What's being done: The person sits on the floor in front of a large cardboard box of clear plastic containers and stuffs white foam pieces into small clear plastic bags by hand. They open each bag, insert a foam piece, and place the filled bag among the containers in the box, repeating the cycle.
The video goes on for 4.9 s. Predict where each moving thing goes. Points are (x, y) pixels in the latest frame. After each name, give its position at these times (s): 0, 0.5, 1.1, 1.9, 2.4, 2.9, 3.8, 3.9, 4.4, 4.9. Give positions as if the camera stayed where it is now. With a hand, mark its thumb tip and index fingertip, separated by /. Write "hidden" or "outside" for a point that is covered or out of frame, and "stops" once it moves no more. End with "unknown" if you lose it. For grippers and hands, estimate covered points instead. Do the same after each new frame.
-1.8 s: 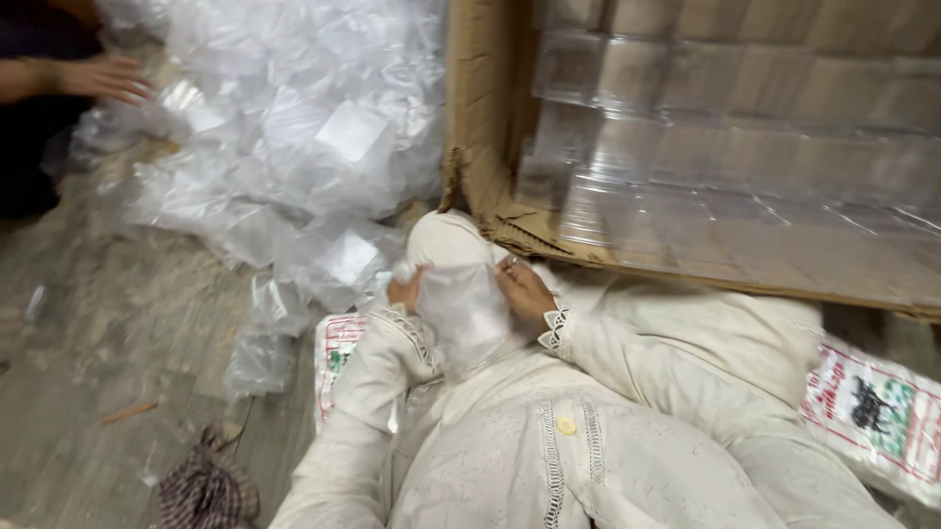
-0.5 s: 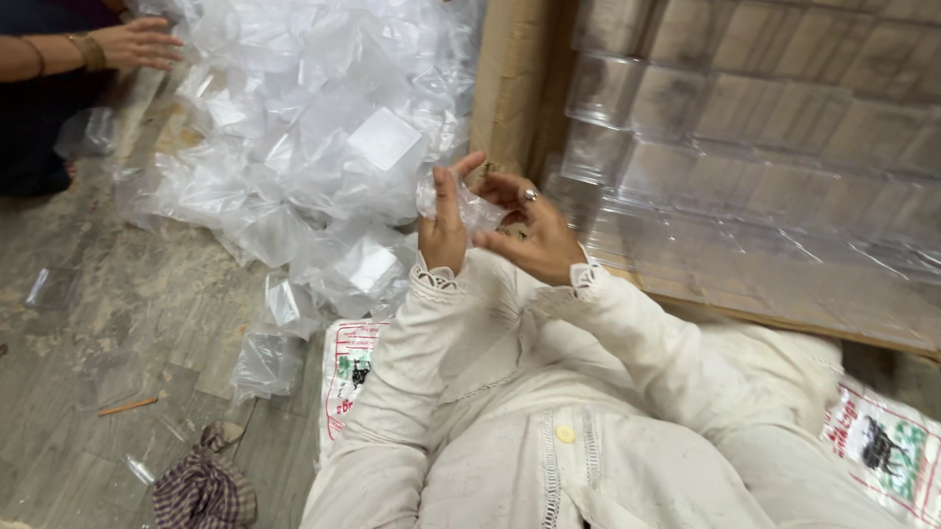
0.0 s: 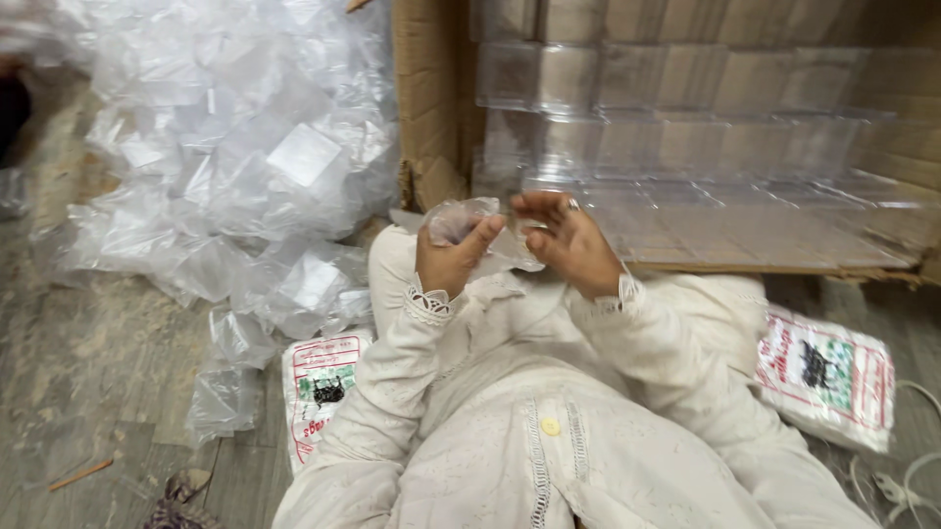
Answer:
clear plastic bag: (473, 235) (527, 267) (542, 300) (577, 241) (424, 290) (417, 298) (424, 305) (431, 308) (412, 271) (414, 282)
clear plastic container: hidden hidden hidden hidden (423, 284) (424, 294) (453, 266) (445, 273) (438, 278) (431, 274)
left hand: (495, 220)/(490, 224) (539, 246)/(537, 246) (556, 275)/(548, 295) (545, 204)/(543, 212) (397, 287)/(392, 294) (412, 313)/(401, 317) (402, 316)/(381, 293) (422, 307)/(406, 292) (360, 256)/(357, 258) (404, 248)/(389, 251)
right hand: (532, 235)/(531, 213) (561, 243)/(553, 229) (586, 270)/(573, 282) (625, 220)/(622, 226) (453, 250)/(454, 257) (462, 290)/(461, 242) (476, 253)/(467, 266) (468, 259)/(463, 270) (457, 267)/(455, 274) (447, 270)/(452, 274)

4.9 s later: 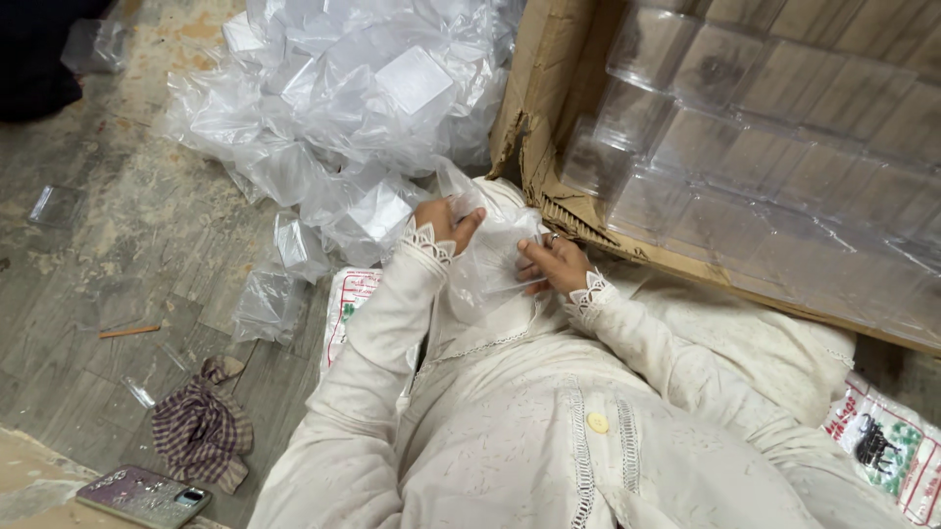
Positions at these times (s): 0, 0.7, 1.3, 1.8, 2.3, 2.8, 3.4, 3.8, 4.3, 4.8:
clear plastic bag: (485, 247) (484, 231) (490, 198) (470, 271) (374, 185) hidden hidden hidden hidden hidden
clear plastic container: (503, 242) (499, 251) (524, 219) (497, 275) (390, 190) hidden hidden hidden hidden hidden
clear plastic bag: (154, 373) (154, 373) (154, 373) (154, 373) (154, 373) (154, 373) (154, 373) (154, 373) (154, 373) (177, 296)
bagged plastic container: (272, 306) (272, 306) (272, 306) (272, 306) (272, 306) (286, 282) (301, 258) (292, 212) (250, 179) (251, 196)
bagged plastic container: (376, 210) (376, 210) (376, 210) (376, 210) (376, 210) (376, 210) (379, 209) (343, 170) (306, 138) hidden
bagged plastic container: (300, 245) (300, 245) (300, 245) (300, 245) hidden hidden (331, 223) (271, 152) hidden hidden
pile of bagged containers: (346, 88) (346, 88) (346, 88) (346, 88) (346, 88) (346, 88) (346, 88) (323, 51) (319, 62) (355, 69)
left hand: (488, 209)/(469, 208) (473, 244)/(470, 250) (506, 267)/(501, 259) (555, 311)/(560, 299) (328, 117)/(335, 120) (287, 203)/(269, 204) (326, 301)/(316, 292) (330, 225)/(296, 227) (251, 187)/(231, 194) (213, 265)/(214, 275)
right hand: (523, 244)/(522, 249) (527, 238)/(523, 247) (560, 232)/(558, 237) (538, 256)/(533, 263) (492, 248)/(490, 244) (427, 270)/(444, 275) (388, 220)/(453, 213) (368, 169)/(432, 157) (364, 159)/(391, 172) (412, 240)/(404, 218)

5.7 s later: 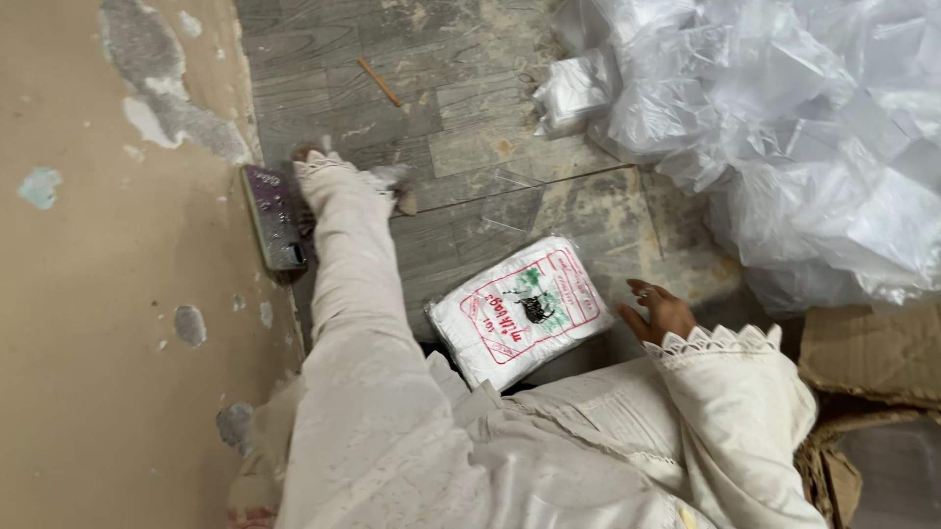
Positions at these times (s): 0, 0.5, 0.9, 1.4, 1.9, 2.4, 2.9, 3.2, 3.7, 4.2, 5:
clear plastic bag: (375, 179) (485, 181) (614, 194) outside outside outside outside outside outside outside outside
left hand: (396, 181)/(334, 151) (492, 207)/(479, 175) (652, 261)/(650, 256) outside outside outside outside outside outside outside outside
right hand: (621, 308)/(632, 281) (652, 354)/(662, 332) (761, 443)/(854, 411) outside outside outside outside outside outside outside outside

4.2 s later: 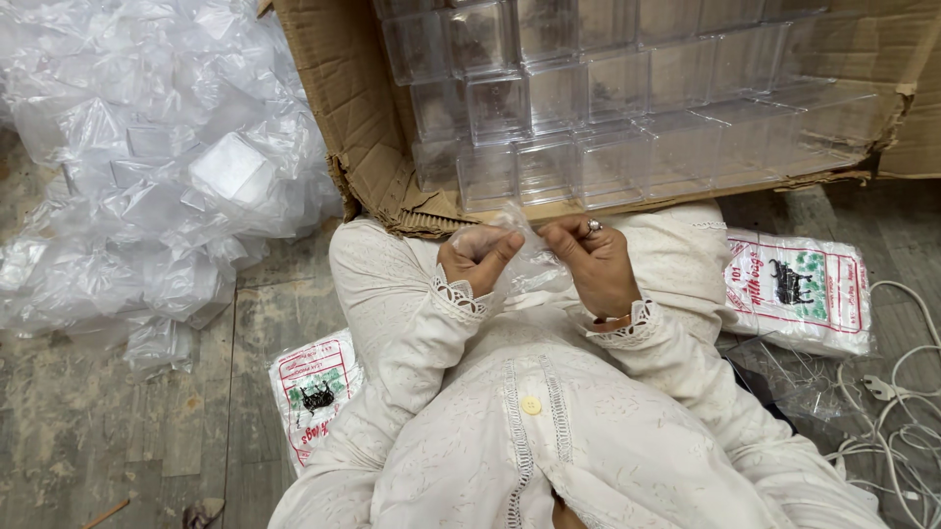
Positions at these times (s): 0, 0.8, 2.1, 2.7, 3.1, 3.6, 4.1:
clear plastic bag: (518, 262) (525, 267) (506, 248) (504, 247) (538, 290) (531, 246) (498, 259)
left hand: (516, 239)/(514, 239) (525, 241)/(518, 248) (519, 235)/(507, 255) (521, 236)/(513, 252) (487, 244)/(526, 264) (538, 229)/(552, 226) (505, 211)/(515, 221)
right hand: (559, 233)/(550, 239) (550, 238)/(549, 246) (547, 236)/(545, 234) (548, 233)/(546, 245) (547, 248)/(545, 259) (452, 372)/(460, 358) (529, 225)/(539, 174)

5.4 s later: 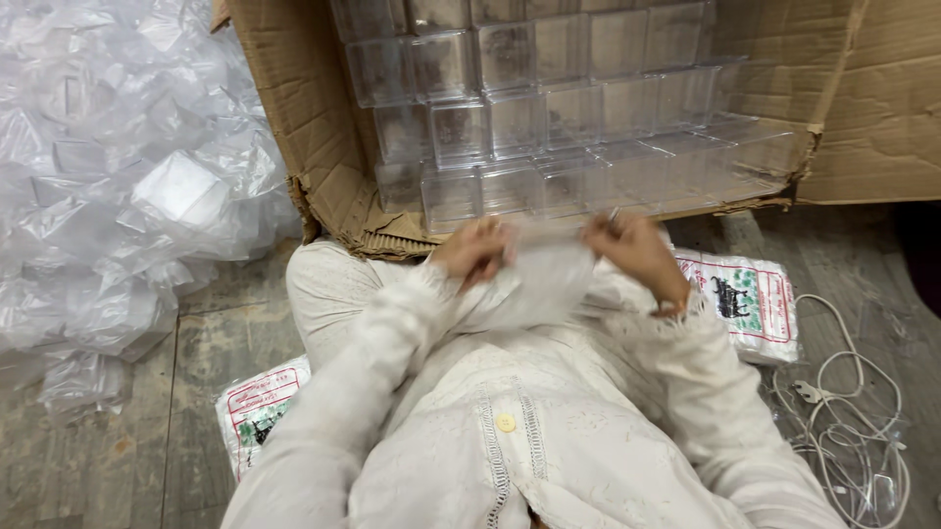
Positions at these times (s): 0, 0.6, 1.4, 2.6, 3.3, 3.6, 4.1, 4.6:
clear plastic bag: (541, 276) (526, 238) (364, 309) hidden hidden hidden hidden hidden
printed packet of milk bags: (268, 416) (268, 416) (268, 416) (268, 416) (300, 424) (311, 413) (254, 357) (371, 344)
pile of bagged containers: (125, 169) (125, 169) (125, 169) (18, 142) (84, 278) stops
left hand: (503, 238)/(509, 231) (485, 211)/(487, 222) (343, 345)/(349, 322) (103, 179)/(178, 189) (241, 399)/(212, 408) (288, 404)/(258, 410) (225, 338)/(216, 325) (302, 328)/(278, 304)
right hand: (581, 236)/(576, 238) (564, 218)/(561, 226) (309, 257)/(319, 252) (133, 126)/(243, 139) (328, 281)/(318, 238) (426, 273)/(421, 259) (467, 290)/(461, 278) (388, 317)/(378, 308)

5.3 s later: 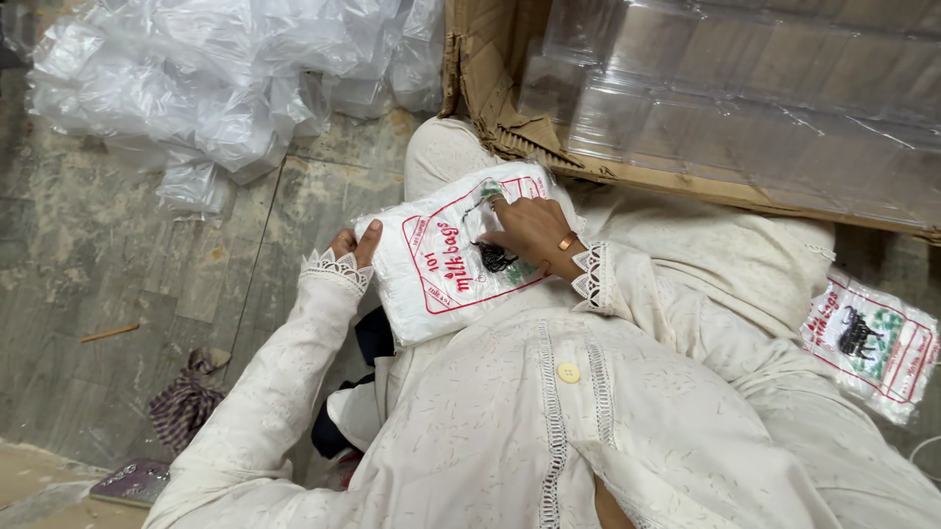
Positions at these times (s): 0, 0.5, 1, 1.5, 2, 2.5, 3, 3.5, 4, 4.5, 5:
printed packet of milk bags: (463, 250) (473, 247) (475, 245) (475, 245) (474, 247) (508, 229) stops
stack of flat plastic bags: hidden hidden hidden (509, 212) (529, 193) (719, 224) (726, 259) (684, 196) (645, 192) (635, 214) (666, 221)
left hand: (378, 227)/(369, 247) (365, 210)/(383, 236) (366, 202)/(394, 227) (374, 211)/(388, 235) (392, 227)/(377, 234) (417, 200)/(378, 166) (672, 164)/(692, 182) (667, 137)/(675, 150) (616, 152)/(642, 208) (652, 153)/(648, 164) (645, 175)/(656, 178)
right hand: (485, 238)/(501, 206) (490, 219)/(501, 210) (494, 213)/(504, 206) (516, 226)/(523, 220) (581, 180)/(568, 187) (791, 163)/(762, 154) (825, 187)/(786, 167) (702, 237)/(725, 174) (687, 248)/(672, 230) (640, 286)/(626, 273) (818, 223)/(718, 193)

